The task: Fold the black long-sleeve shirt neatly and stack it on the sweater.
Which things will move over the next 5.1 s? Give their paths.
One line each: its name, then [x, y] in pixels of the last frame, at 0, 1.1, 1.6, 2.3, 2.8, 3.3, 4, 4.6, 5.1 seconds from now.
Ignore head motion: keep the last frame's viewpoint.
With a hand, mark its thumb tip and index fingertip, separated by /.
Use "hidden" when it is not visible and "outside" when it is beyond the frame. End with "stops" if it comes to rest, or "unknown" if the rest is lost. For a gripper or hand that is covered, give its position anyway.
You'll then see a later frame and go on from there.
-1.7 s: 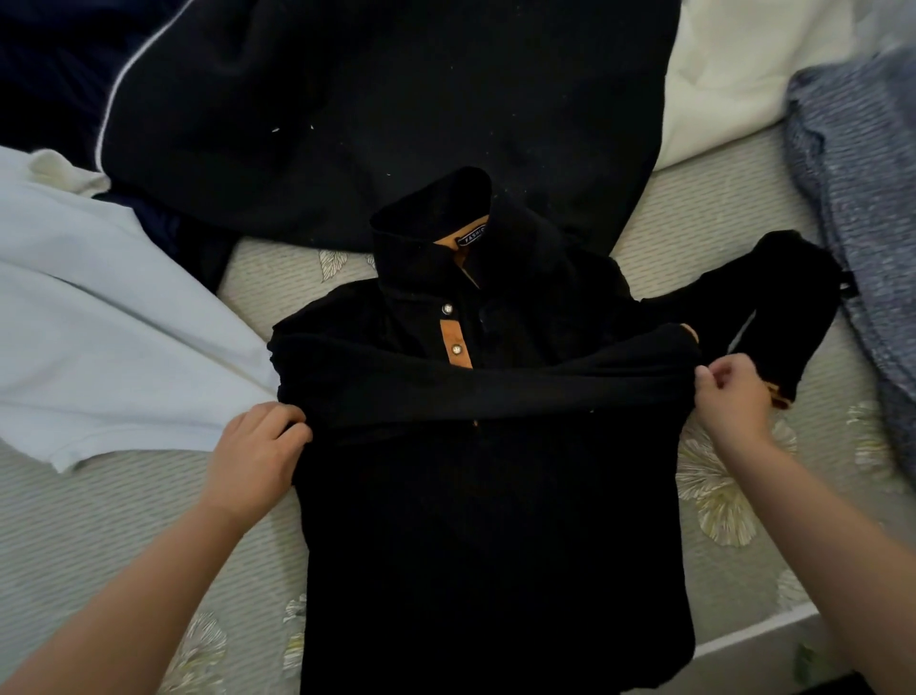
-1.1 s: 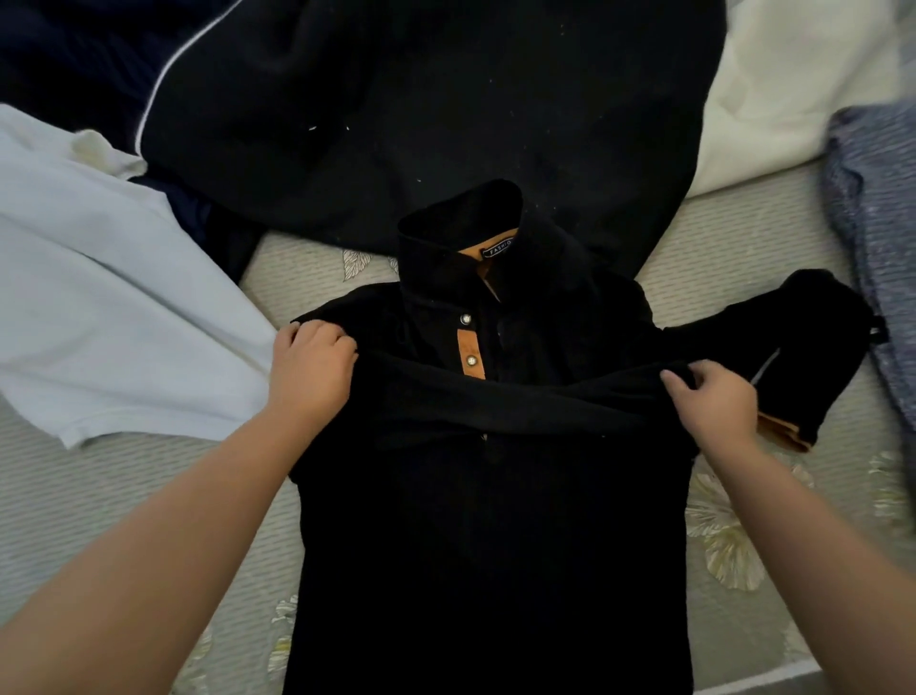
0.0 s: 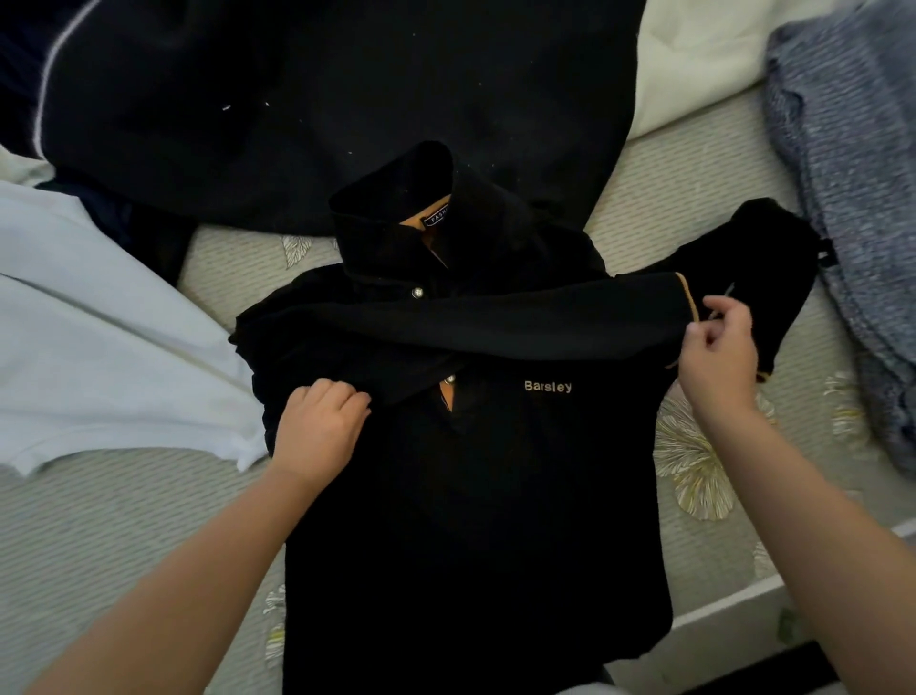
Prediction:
black long-sleeve collared shirt: [465, 437] [469, 426] [470, 423] [462, 428] [463, 547] [437, 486] [459, 446] [505, 453] [567, 435]
left hand: [367, 409]/[358, 411] [375, 381]/[320, 344] [383, 405]/[318, 331] [530, 400]/[507, 339] [369, 447]/[362, 389] [248, 483]/[236, 426] [272, 425]/[277, 409] [596, 319]/[568, 293] [664, 290]/[680, 304]
right hand: [696, 323]/[702, 301] [713, 307]/[703, 290] [682, 304]/[697, 293] [831, 352]/[818, 347] [687, 376]/[689, 393] [460, 441]/[445, 430] [641, 363]/[645, 347] [646, 415]/[645, 391] [699, 443]/[671, 436]

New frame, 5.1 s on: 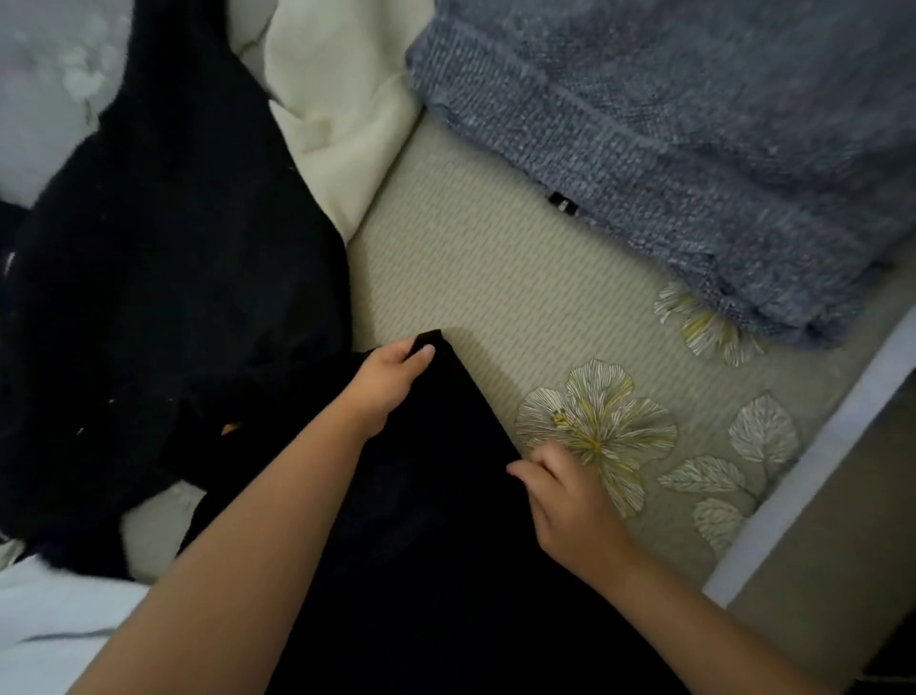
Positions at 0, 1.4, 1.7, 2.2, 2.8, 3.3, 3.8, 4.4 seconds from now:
black long-sleeve collared shirt: [415, 537] [394, 602] [405, 605] [412, 630] [399, 690] outside [403, 684] outside
left hand: [432, 346]/[449, 350] outside outside outside outside outside outside outside
right hand: [528, 474]/[516, 473] outside/[652, 633] outside/[670, 645] outside outside outside outside outside

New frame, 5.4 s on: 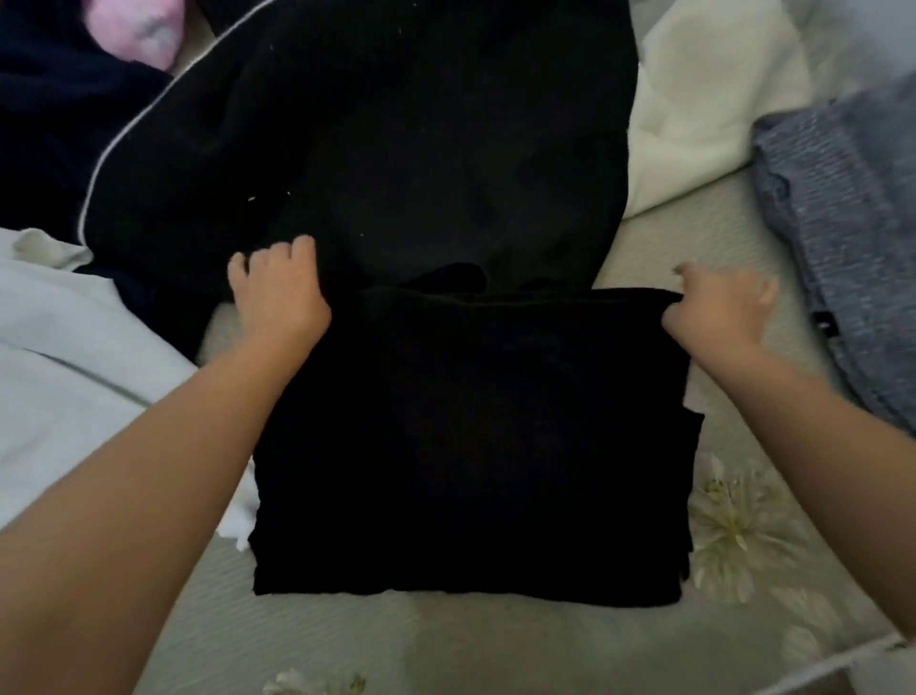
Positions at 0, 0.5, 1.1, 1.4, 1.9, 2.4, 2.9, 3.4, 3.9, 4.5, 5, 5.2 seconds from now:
black long-sleeve collared shirt: [472, 444] [475, 418] [518, 486] [525, 540] [503, 560] [509, 554] [481, 564] [481, 541] [478, 530] [628, 480] outside [848, 241]
left hand: [299, 289]/[302, 247] [360, 625]/[337, 528] outside/[382, 624] outside [669, 551]/[728, 513] [715, 495]/[717, 484] [361, 652]/[381, 646] outside [354, 647]/[417, 633] [751, 583]/[859, 542] outside [915, 283]/outside
right hand: [690, 307]/[689, 277] [571, 638]/[554, 531] [663, 686]/[600, 614] outside/[663, 673] [711, 665]/[739, 662] [805, 681]/[820, 681] outside outside outside outside outside outside

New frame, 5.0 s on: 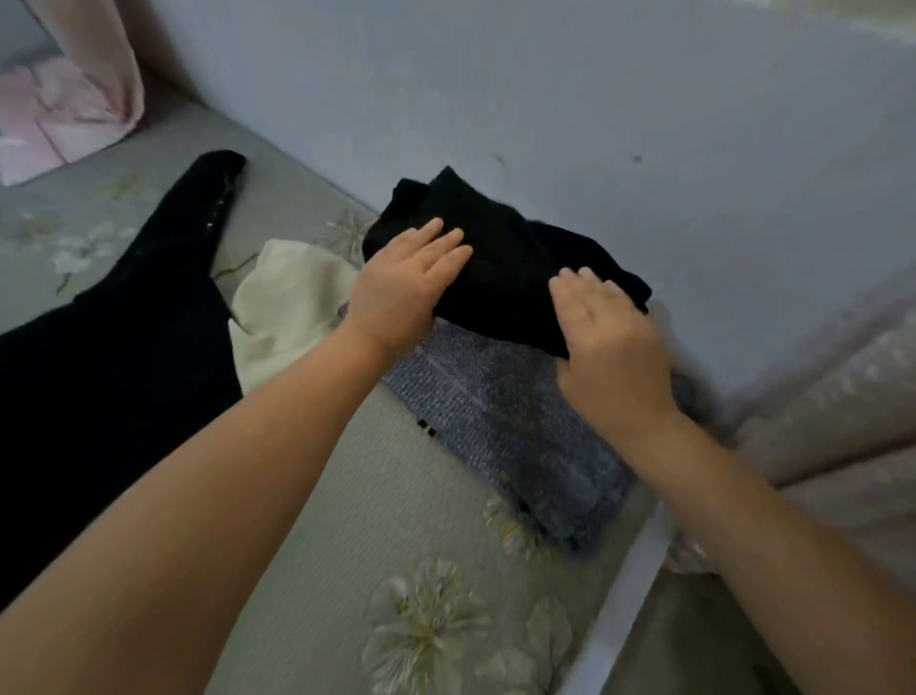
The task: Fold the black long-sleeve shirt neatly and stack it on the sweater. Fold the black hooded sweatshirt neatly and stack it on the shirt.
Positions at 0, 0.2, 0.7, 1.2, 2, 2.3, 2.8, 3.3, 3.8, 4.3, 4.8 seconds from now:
black long-sleeve collared shirt: [501, 272] [499, 319] [457, 313] stops
black hoodie with cream hood: [100, 394] [100, 394] [100, 394] [100, 394] [174, 372] [221, 452] [251, 535] [221, 518] outside outside outside
left hand: [421, 288]/[453, 253] [435, 387]/[465, 335] [383, 425]/[388, 389] outside outside outside outside outside unknown
right hand: [586, 355]/[568, 293] [499, 419]/[514, 366] [456, 452]/[456, 413] [203, 663]/[185, 627] [151, 600]/[160, 573] outside outside outside unknown

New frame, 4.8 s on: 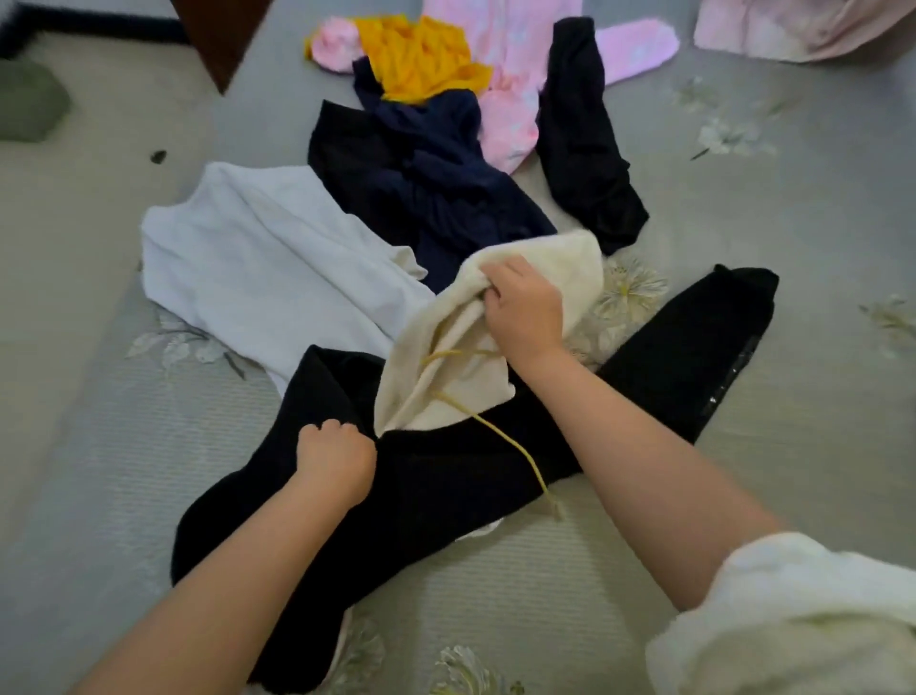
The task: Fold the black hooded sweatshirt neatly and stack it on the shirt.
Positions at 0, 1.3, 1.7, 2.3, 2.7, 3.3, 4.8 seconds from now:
black hoodie with cream hood: [408, 480] [430, 518] [538, 475] hidden hidden outside hidden
left hand: [357, 456]/[360, 445] [400, 379]/[397, 392] [508, 163]/[512, 174] unknown
right hand: [497, 284]/[487, 273] [564, 458]/[577, 479] [885, 257]/[857, 264] unknown

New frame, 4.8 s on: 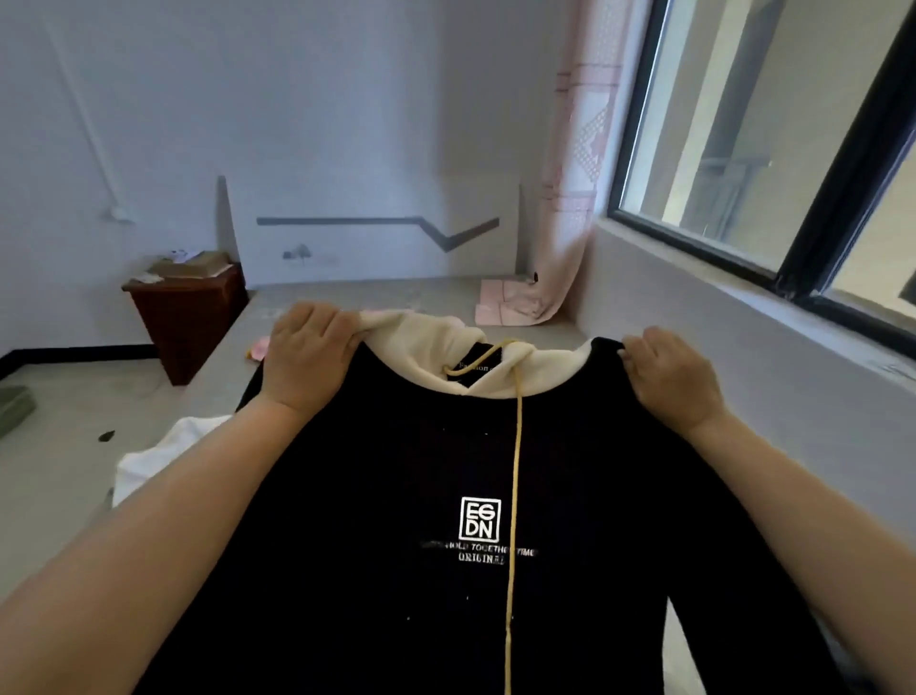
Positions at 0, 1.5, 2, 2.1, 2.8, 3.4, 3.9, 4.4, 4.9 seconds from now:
black hoodie with cream hood: [465, 573] [455, 556] [439, 631] [441, 633] [443, 621] [441, 587] [441, 606] [450, 594] [454, 596]
left hand: [362, 320]/[348, 322] [406, 415]/[395, 404] [465, 551]/[449, 532] [468, 559]/[449, 535] [496, 599]/[481, 566] [396, 564]/[383, 551] [367, 558]/[359, 562] [404, 572]/[409, 605] [377, 550]/[375, 549]
right hand: [624, 344]/[634, 359] [491, 400]/[492, 410] [547, 554]/[560, 556] [558, 549]/[568, 555] [615, 612]/[641, 617] [485, 557]/[466, 538] [522, 588]/[504, 550] [565, 540]/[557, 523] [561, 502]/[561, 503]

